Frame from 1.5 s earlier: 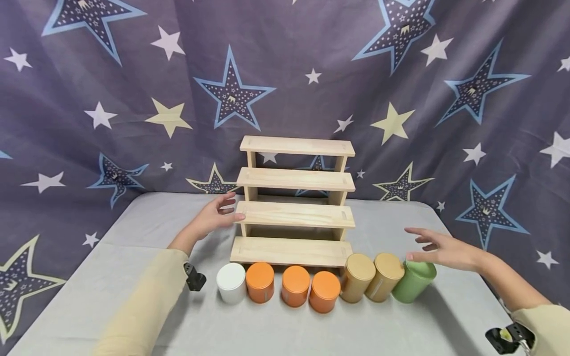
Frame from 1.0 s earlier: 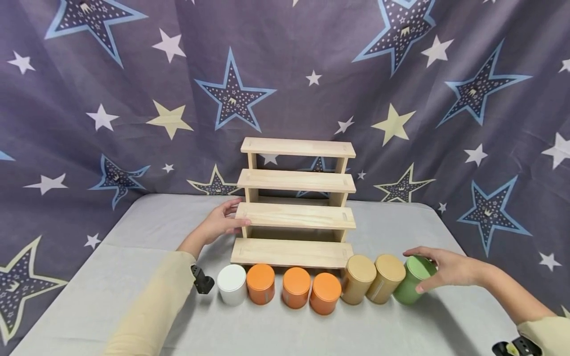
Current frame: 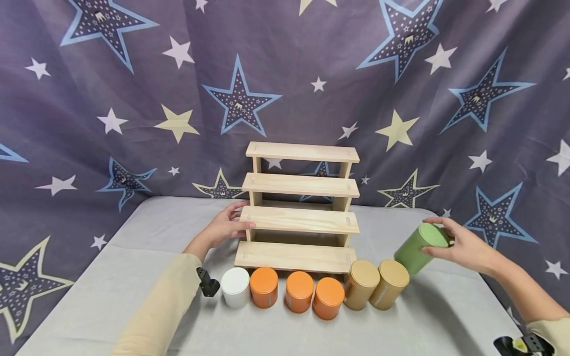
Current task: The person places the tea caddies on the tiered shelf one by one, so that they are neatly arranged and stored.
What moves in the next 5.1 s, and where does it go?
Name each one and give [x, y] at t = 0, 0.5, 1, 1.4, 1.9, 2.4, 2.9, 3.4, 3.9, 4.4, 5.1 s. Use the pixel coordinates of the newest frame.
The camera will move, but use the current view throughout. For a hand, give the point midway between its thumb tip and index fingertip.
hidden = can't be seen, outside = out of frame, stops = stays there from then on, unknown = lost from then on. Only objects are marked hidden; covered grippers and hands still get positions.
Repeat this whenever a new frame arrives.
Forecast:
tall green tea caddy: [420, 249] [400, 210] [365, 188] [332, 188] [305, 192] [290, 188] [279, 172] [268, 161] [262, 163] stops
right hand: [417, 234] [399, 193] [363, 171] [329, 172] [299, 175] [283, 172] [271, 155] [261, 144] [256, 146] [260, 147] [304, 157]

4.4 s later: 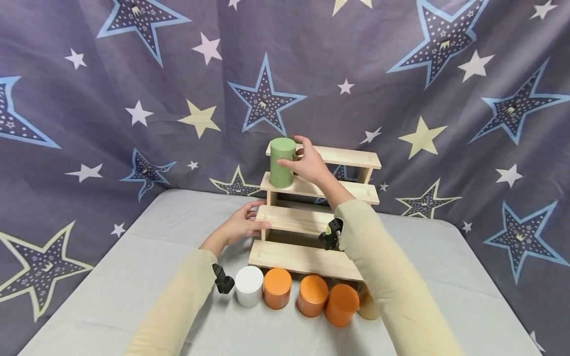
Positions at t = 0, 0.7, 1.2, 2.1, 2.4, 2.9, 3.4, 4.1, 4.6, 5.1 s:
tall gold tea caddy: [417, 299] [417, 299] [417, 299] [417, 299] [417, 299] [428, 296] [429, 296] [441, 281] [445, 263] [444, 247]
right hand: [282, 147] [326, 160] [356, 198] [406, 272] [406, 282] [400, 283] [402, 284] [414, 264] [419, 246] [419, 229]

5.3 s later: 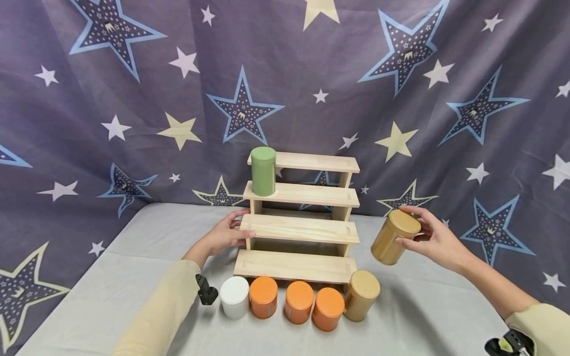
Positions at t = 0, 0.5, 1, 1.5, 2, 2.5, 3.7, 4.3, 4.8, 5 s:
tall gold tea caddy: [395, 237] [384, 223] [378, 208] [366, 197] [356, 189] [342, 181] [311, 177] [302, 175] [296, 174] [294, 174]
right hand: [392, 223] [382, 209] [375, 194] [362, 182] [352, 174] [338, 165] [307, 160] [298, 157] [290, 159] [288, 159]

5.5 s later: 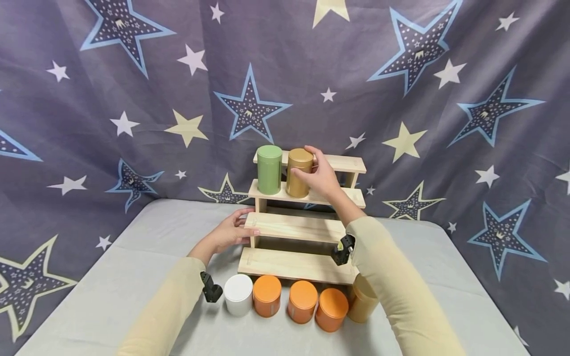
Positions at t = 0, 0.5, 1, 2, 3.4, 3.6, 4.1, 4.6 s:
right hand: [294, 158] [295, 158] [299, 160] [322, 178] [352, 237] [355, 248] [363, 272] [366, 281]

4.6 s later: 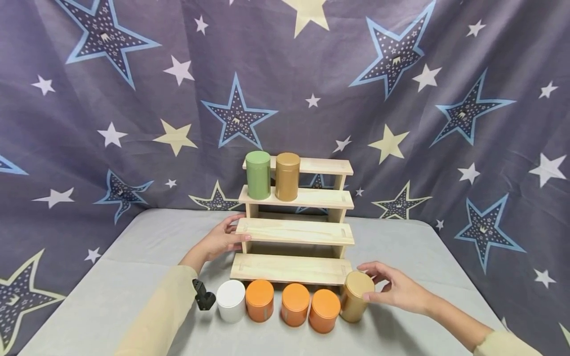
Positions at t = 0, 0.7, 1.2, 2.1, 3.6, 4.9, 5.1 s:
tall gold tea caddy: [357, 297] [358, 297] [357, 296] [362, 295] [376, 235] [349, 194] [344, 190]
right hand: [355, 280] [352, 286] [347, 285] [355, 277] [371, 220] [345, 178] [340, 174]

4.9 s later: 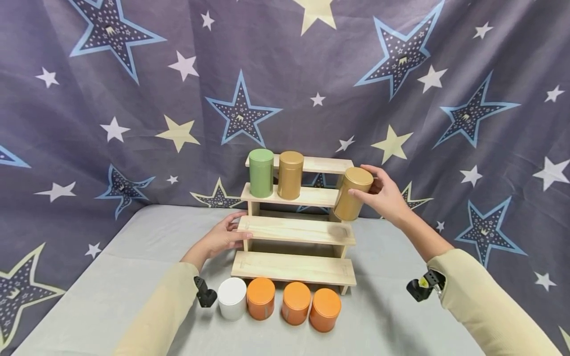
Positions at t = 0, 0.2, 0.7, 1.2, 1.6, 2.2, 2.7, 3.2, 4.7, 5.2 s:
tall gold tea caddy: [353, 194] [347, 190] [339, 182] [333, 178] [325, 176] [319, 178] stops
right hand: [349, 178] [344, 173] [335, 166] [329, 162] [322, 159] [315, 163] [316, 162] [315, 162] [328, 182] [334, 194]

